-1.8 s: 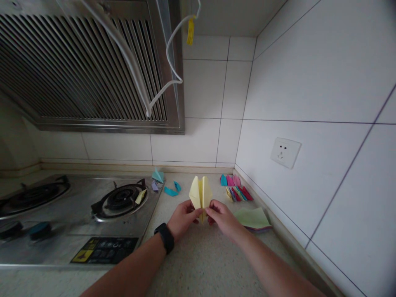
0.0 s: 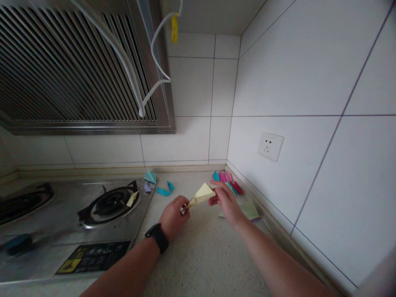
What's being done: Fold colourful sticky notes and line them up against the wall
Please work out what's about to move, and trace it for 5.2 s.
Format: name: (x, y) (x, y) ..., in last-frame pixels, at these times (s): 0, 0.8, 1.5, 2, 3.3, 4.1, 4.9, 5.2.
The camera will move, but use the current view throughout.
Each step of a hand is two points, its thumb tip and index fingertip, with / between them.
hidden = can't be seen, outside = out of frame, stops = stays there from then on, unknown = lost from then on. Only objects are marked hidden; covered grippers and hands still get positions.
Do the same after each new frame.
yellow paper airplane: (203, 194) (220, 198) (233, 205) (234, 213) (231, 218) (227, 216) (230, 219) (228, 219)
left hand: (186, 210)/(189, 209) (191, 211)/(197, 201) (192, 215)/(198, 215) (192, 215)/(198, 217) (195, 224)/(200, 225) (194, 225)/(199, 226) (188, 223)/(195, 225) (188, 221)/(194, 223)
right hand: (217, 188)/(211, 182) (229, 190)/(227, 186) (246, 195)/(241, 191) (246, 205)/(241, 198) (238, 213)/(234, 212) (238, 211)/(234, 210) (237, 214)/(232, 214) (236, 214)/(232, 214)

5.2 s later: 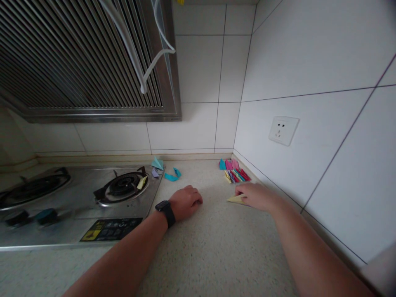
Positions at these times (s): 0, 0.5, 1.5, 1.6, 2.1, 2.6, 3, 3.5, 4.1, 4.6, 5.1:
yellow paper airplane: (238, 199) (257, 193) stops
blue folded sticky note: (171, 177) (171, 177) (181, 179) (187, 187) (202, 203) (208, 197) (208, 198) (210, 197) stops
left hand: (196, 203)/(202, 205) (184, 190)/(181, 181) (190, 192)/(186, 190) (191, 194)/(188, 193) (195, 200)/(203, 198) (203, 198)/(208, 194) (205, 200)/(206, 201) (207, 200)/(208, 201) (204, 194)/(202, 202) (208, 199)/(209, 200) (206, 197)/(207, 199)
right hand: (244, 198)/(239, 198) (234, 186)/(231, 187) (227, 195)/(224, 197) (227, 194)/(223, 196) (217, 202)/(213, 196) (212, 201)/(208, 199) (211, 201)/(209, 201) (212, 198)/(212, 200) stops

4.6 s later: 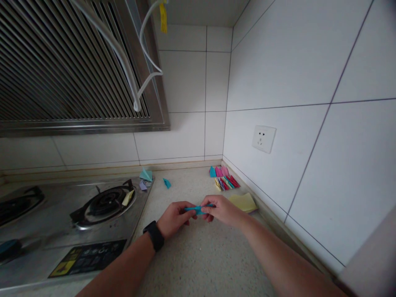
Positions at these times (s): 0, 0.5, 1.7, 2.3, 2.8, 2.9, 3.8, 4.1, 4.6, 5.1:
blue folded sticky note: (198, 210) (198, 209) (199, 206) (196, 208) (196, 207) (197, 208) (197, 213) (198, 214) (200, 218) (200, 218)
left hand: (197, 210)/(199, 211) (195, 209)/(196, 210) (194, 207)/(197, 203) (193, 206)/(194, 205) (198, 212)/(199, 214) (197, 212)/(199, 214) (198, 213)/(201, 220) (199, 215)/(201, 222) (198, 218)/(196, 231) (197, 214)/(197, 233)
right hand: (202, 209)/(202, 210) (202, 208)/(201, 209) (203, 206)/(202, 207) (200, 212)/(202, 216) (200, 211)/(205, 218) stops

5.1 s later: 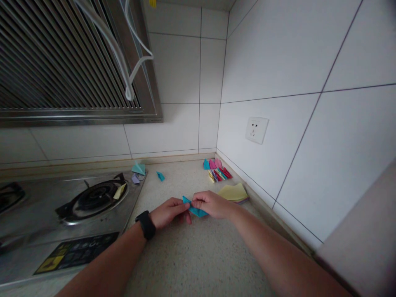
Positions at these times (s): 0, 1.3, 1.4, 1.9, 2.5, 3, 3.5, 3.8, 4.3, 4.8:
left hand: (190, 205)/(190, 223) (196, 214)/(194, 231) (196, 214)/(195, 232) (194, 214)/(196, 229) (193, 210)/(196, 224) (195, 217)/(196, 224) (195, 219)/(199, 223) (195, 219)/(198, 226) (196, 218)/(197, 227) (194, 213)/(185, 225)

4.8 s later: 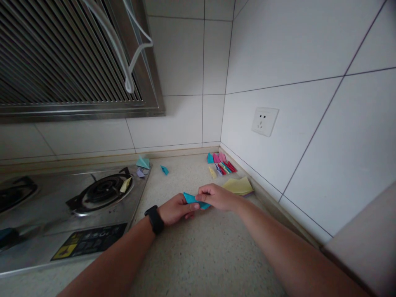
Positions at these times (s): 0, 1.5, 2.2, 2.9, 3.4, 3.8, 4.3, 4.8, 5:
left hand: (200, 205)/(191, 216) (201, 206)/(202, 214) (201, 207)/(198, 218) (201, 204)/(194, 220) (201, 205)/(202, 215) (201, 206)/(206, 214) stops

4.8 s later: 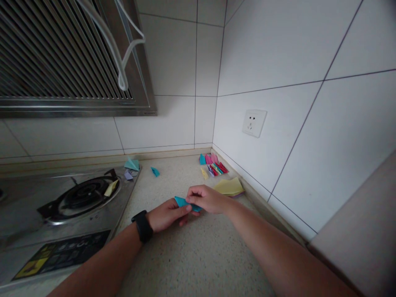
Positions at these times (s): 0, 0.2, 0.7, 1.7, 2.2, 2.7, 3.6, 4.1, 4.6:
blue folded sticky note: (187, 205) (187, 206) (186, 208) (189, 207) (187, 205) (189, 205) (188, 202) (187, 200) (187, 196)
left hand: (191, 208)/(198, 216) (191, 208)/(198, 217) (191, 209)/(198, 216) (191, 209)/(198, 218) (191, 208)/(188, 225) (188, 202)/(183, 226) (188, 203)/(182, 224) (187, 200)/(183, 220) (188, 196)/(185, 216)
right hand: (186, 202)/(189, 206) (186, 201)/(189, 206) (186, 202)/(190, 207) (187, 202)/(191, 208) (187, 202)/(192, 208) (187, 200)/(192, 207) (187, 198)/(193, 204) (188, 196)/(195, 203) (198, 183)/(201, 182)

